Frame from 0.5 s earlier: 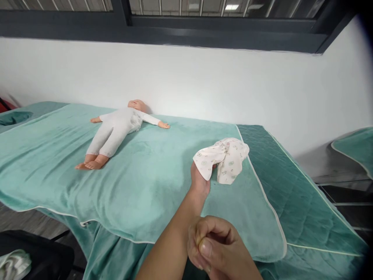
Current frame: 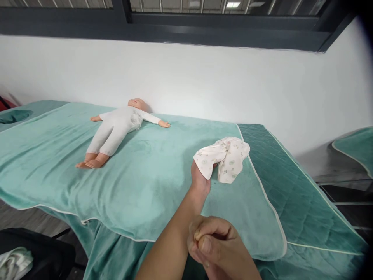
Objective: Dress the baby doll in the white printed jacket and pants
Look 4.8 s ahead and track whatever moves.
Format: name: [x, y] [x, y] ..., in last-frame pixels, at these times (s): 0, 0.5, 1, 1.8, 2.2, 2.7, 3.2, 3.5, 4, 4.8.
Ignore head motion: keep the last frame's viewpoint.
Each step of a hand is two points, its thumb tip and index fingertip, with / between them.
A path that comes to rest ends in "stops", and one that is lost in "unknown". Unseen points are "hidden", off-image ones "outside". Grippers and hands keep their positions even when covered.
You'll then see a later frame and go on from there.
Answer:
white printed baby jacket: [210, 157] [211, 157] [210, 158] [210, 158] [210, 157] [210, 157] [210, 157] [210, 158] [209, 158] [162, 174]
white printed baby pants: [233, 159] [233, 159] [232, 159] [231, 159] [232, 159] [231, 159] [231, 159] [231, 159] [238, 154] [173, 169]
left hand: [210, 156]/[209, 152] [209, 156]/[209, 152] [209, 156]/[209, 152] [208, 156]/[209, 152] [209, 156]/[209, 152] [209, 156]/[209, 152] [209, 156]/[209, 152] [210, 156]/[209, 152] [208, 153]/[209, 150] [125, 159]/[128, 160]
right hand: [203, 246]/[199, 239] [202, 245]/[198, 240] [212, 257]/[208, 258] [209, 253]/[202, 252] [208, 253]/[202, 252] [206, 254]/[201, 254] [207, 251]/[201, 250] [203, 236]/[196, 243] [222, 177]/[234, 157] [178, 176]/[172, 171]

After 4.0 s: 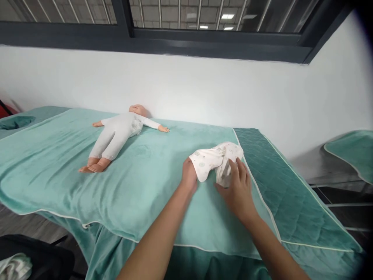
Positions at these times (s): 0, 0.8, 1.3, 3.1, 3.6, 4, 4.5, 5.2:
white printed baby jacket: [207, 161] [163, 177] [172, 182] [181, 175] [177, 175] [179, 167] [208, 169] [190, 172]
white printed baby pants: [229, 157] [200, 161] [203, 158] [283, 188] stops
left hand: [205, 156]/[206, 153] [128, 162]/[130, 163] [165, 172]/[165, 165] [164, 166]/[169, 156] [174, 144]/[179, 144] [153, 129]/[167, 120] [145, 137]/[154, 134] [170, 149]/[171, 148]
right hand: [219, 179]/[229, 160] [177, 178]/[172, 174] [179, 169]/[178, 164] [281, 206]/[284, 183] [197, 172]/[199, 156] [206, 131]/[198, 133] [259, 144]/[244, 144] [203, 152]/[198, 146]

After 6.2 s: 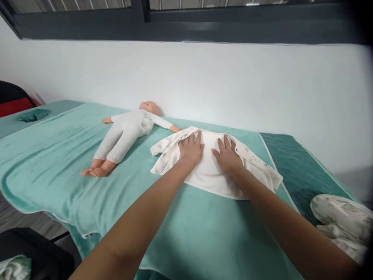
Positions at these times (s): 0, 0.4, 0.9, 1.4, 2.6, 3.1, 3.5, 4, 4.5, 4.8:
white printed baby jacket: [209, 163] [207, 160] [206, 160] [207, 159] [207, 160] [208, 161] [206, 163] [200, 162] [205, 158] [206, 159]
left hand: [202, 144]/[199, 133] [199, 141]/[196, 130] [198, 141]/[194, 134] [198, 140]/[193, 134] [196, 153]/[188, 145] [194, 164]/[190, 157] [188, 176]/[188, 175] [160, 150]/[158, 145] [154, 139]/[156, 135] [166, 144]/[169, 143]
right hand: [214, 150]/[220, 139] [215, 145]/[221, 134] [214, 144]/[218, 136] [214, 143]/[218, 135] [214, 151]/[224, 145] [218, 170]/[221, 160] [235, 192]/[237, 195] [196, 154]/[199, 148] [185, 153]/[188, 144] [182, 154]/[183, 144]

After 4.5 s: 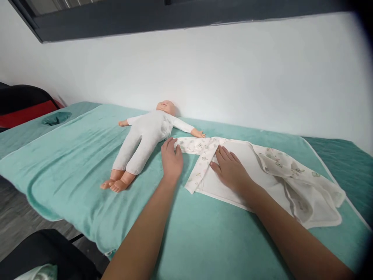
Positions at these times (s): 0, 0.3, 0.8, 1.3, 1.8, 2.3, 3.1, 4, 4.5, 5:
white printed baby jacket: [242, 171] [244, 173] [249, 175] [252, 176] [254, 175] [255, 175] [249, 179] [247, 179] [248, 182] [248, 171]
left hand: [176, 146]/[178, 139] [193, 153]/[196, 151] [193, 198]/[207, 182] [192, 174]/[192, 171] [182, 180]/[189, 173] [188, 180]/[189, 170] [236, 194]/[235, 195] [217, 177]/[217, 182] [188, 176]/[184, 170] [205, 181]/[207, 178]
right hand: [212, 163]/[215, 150] [211, 164]/[209, 151] [213, 153]/[212, 143] [214, 150]/[212, 146] [212, 153]/[212, 151] [220, 149]/[214, 149] [238, 144]/[235, 141] [231, 149]/[232, 147] [218, 150]/[215, 139] [210, 151]/[208, 143]

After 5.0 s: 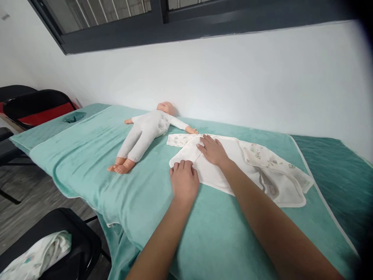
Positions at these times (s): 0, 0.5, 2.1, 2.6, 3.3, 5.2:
left hand: [190, 168]/[193, 167] [193, 170]/[195, 168] [194, 173]/[199, 172] [194, 173]/[199, 173] [193, 173]/[199, 173] [271, 192]/[273, 183]
right hand: [198, 145]/[199, 139] [200, 170]/[199, 156] [301, 163]/[302, 166] [305, 170]/[307, 168] [251, 172]/[250, 158] [283, 168]/[285, 169]

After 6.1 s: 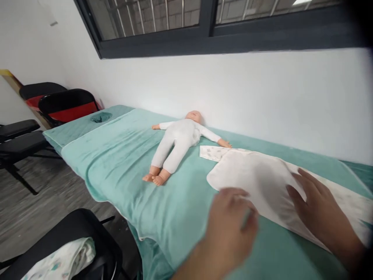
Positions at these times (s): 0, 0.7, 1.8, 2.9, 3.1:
baby doll in white bodysuit: [182, 135] [183, 136] [298, 177] [291, 180] [289, 180]
white printed baby jacket: [265, 184] [265, 184] [265, 184] [248, 184] [247, 185]
left hand: [254, 214]/[257, 212] [174, 136]/[180, 143] [274, 174]/[280, 184] [226, 153]/[228, 155] [224, 150]/[225, 154]

